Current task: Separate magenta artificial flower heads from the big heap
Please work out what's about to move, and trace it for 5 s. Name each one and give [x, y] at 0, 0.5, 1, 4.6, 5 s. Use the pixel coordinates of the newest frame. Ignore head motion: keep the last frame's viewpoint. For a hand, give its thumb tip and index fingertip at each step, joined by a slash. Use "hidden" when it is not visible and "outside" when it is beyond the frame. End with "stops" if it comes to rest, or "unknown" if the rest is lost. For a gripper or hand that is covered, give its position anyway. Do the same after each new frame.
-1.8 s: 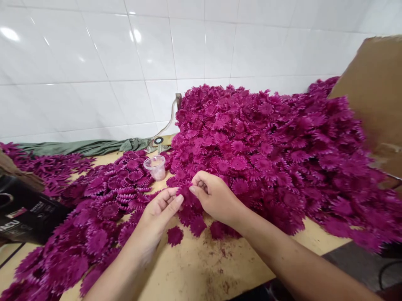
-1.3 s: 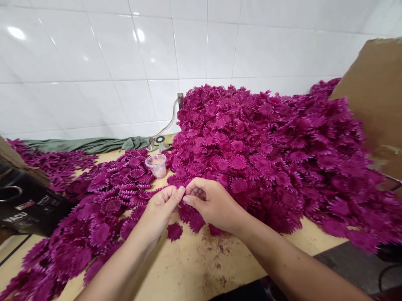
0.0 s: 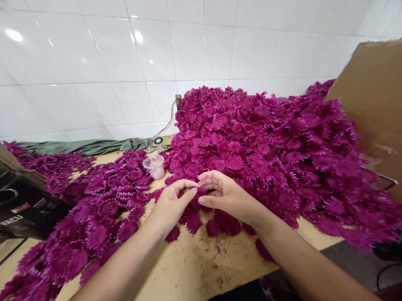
stack of magenta flower heads: [200, 191] [199, 188] [198, 189] [130, 160] hidden
left hand: [202, 190]/[200, 189] [201, 191]/[199, 187] [204, 188]/[191, 198] [131, 158]/[134, 160] [192, 199]/[195, 210]
right hand: [197, 201]/[200, 183] [200, 189]/[202, 188] [201, 186]/[205, 181] [238, 210]/[230, 220] [202, 182]/[198, 205]

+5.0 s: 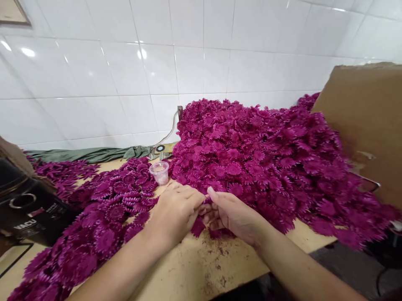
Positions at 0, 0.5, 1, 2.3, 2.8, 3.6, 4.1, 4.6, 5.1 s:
stack of magenta flower heads: [206, 201] [203, 204] [202, 202] [173, 199] [169, 204] [164, 210] [191, 216] [187, 211] [187, 204]
left hand: [197, 201]/[199, 211] [207, 211]/[201, 201] [203, 198]/[199, 198] [183, 204]/[184, 206] unknown
right hand: [205, 185]/[202, 206] [202, 206]/[203, 201] [206, 195]/[208, 203] [172, 191]/[171, 185] [157, 173]/[159, 170] [162, 224]/[163, 218] [199, 200]/[192, 200] [189, 211]/[190, 205] [201, 183]/[200, 188]

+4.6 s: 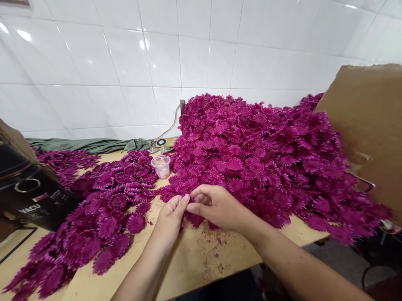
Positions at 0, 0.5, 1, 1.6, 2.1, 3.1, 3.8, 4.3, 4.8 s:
stack of magenta flower heads: [188, 203] [188, 196] [189, 199] [191, 202] [195, 200] [187, 194] [192, 193] [198, 198] [190, 196]
left hand: [190, 195]/[183, 212] [196, 198]/[186, 213] [194, 193]/[187, 207] [198, 198]/[194, 201] [205, 199]/[198, 204] [195, 190]/[189, 198] [201, 192]/[194, 198] [205, 194]/[193, 207] [200, 192]/[190, 204]
right hand: [190, 203]/[191, 197] [202, 177]/[201, 181] [192, 200]/[192, 199] [221, 170]/[217, 163] [208, 180]/[207, 190] [206, 180]/[203, 175] [206, 183]/[200, 181] [209, 179]/[205, 181] [191, 198]/[190, 196]

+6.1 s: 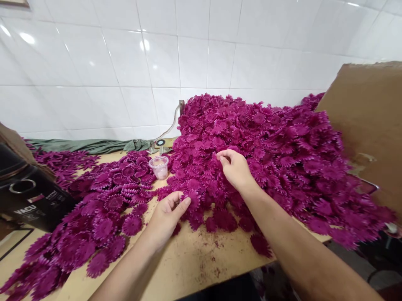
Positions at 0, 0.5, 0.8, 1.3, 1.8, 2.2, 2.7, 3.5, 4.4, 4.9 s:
stack of magenta flower heads: [190, 199] [187, 195] [184, 199] [184, 198] [184, 201] [181, 195] [181, 194] [182, 199] [184, 198] [192, 195]
magenta flower head: [216, 161] [190, 188] hidden hidden hidden hidden hidden hidden hidden hidden
left hand: [196, 198]/[191, 204] [191, 193]/[187, 207] [194, 198]/[189, 199] [191, 193]/[190, 207] [191, 197]/[184, 208] [184, 189]/[185, 208] [188, 198]/[186, 199] [188, 198]/[185, 205] [187, 196]/[182, 210] [196, 193]/[192, 200]
right hand: [218, 162]/[213, 161] [191, 192]/[191, 195] [216, 164]/[211, 159] [183, 200]/[183, 199] [213, 161]/[208, 161] [185, 200]/[185, 202] [219, 162]/[215, 159] [197, 189]/[197, 191] [192, 195]/[192, 197] [201, 193]/[204, 193]

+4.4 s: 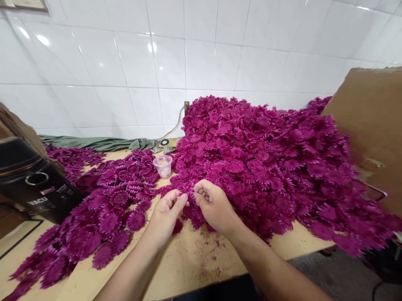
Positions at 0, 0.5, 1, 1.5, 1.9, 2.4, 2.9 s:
stack of magenta flower heads: [188, 196] [196, 194] [183, 190] [195, 198] [195, 199] [188, 197] [180, 199]
left hand: [191, 194]/[185, 208] [199, 191]/[195, 198] [190, 194]/[188, 182] [202, 195]/[191, 205] [200, 196]/[191, 207] [190, 193]/[183, 207] [186, 198]/[181, 208]
right hand: [195, 194]/[196, 195] [204, 192]/[207, 192] [222, 183]/[226, 183] [204, 205]/[206, 201] [209, 189]/[210, 192] [187, 202]/[188, 202] [228, 164]/[227, 164]

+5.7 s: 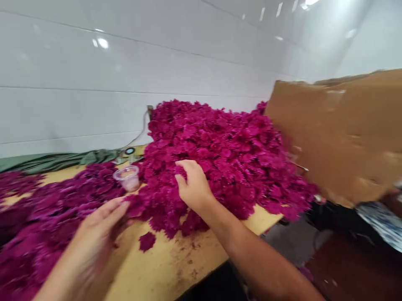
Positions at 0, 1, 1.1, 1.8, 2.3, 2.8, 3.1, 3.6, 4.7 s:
stack of magenta flower heads: [133, 205] [134, 205] [135, 206] [155, 198] [152, 194] [149, 197] [159, 193] [141, 190] [88, 175]
magenta flower head: hidden [174, 173] [170, 179] [160, 197] hidden hidden hidden hidden hidden
left hand: [130, 208]/[131, 203] [141, 201]/[134, 209] [143, 203]/[139, 200] [158, 198]/[156, 206] [155, 187]/[145, 205] [153, 195]/[148, 203] [158, 195]/[160, 195] [145, 191]/[142, 189] [83, 177]/[90, 178]
right hand: [174, 179]/[169, 170] [168, 180]/[172, 181] [165, 183]/[171, 181] [149, 207]/[168, 207] [155, 202]/[157, 203] [169, 186]/[175, 188] [162, 195]/[166, 196] [182, 178]/[182, 177] [174, 194]/[171, 194]

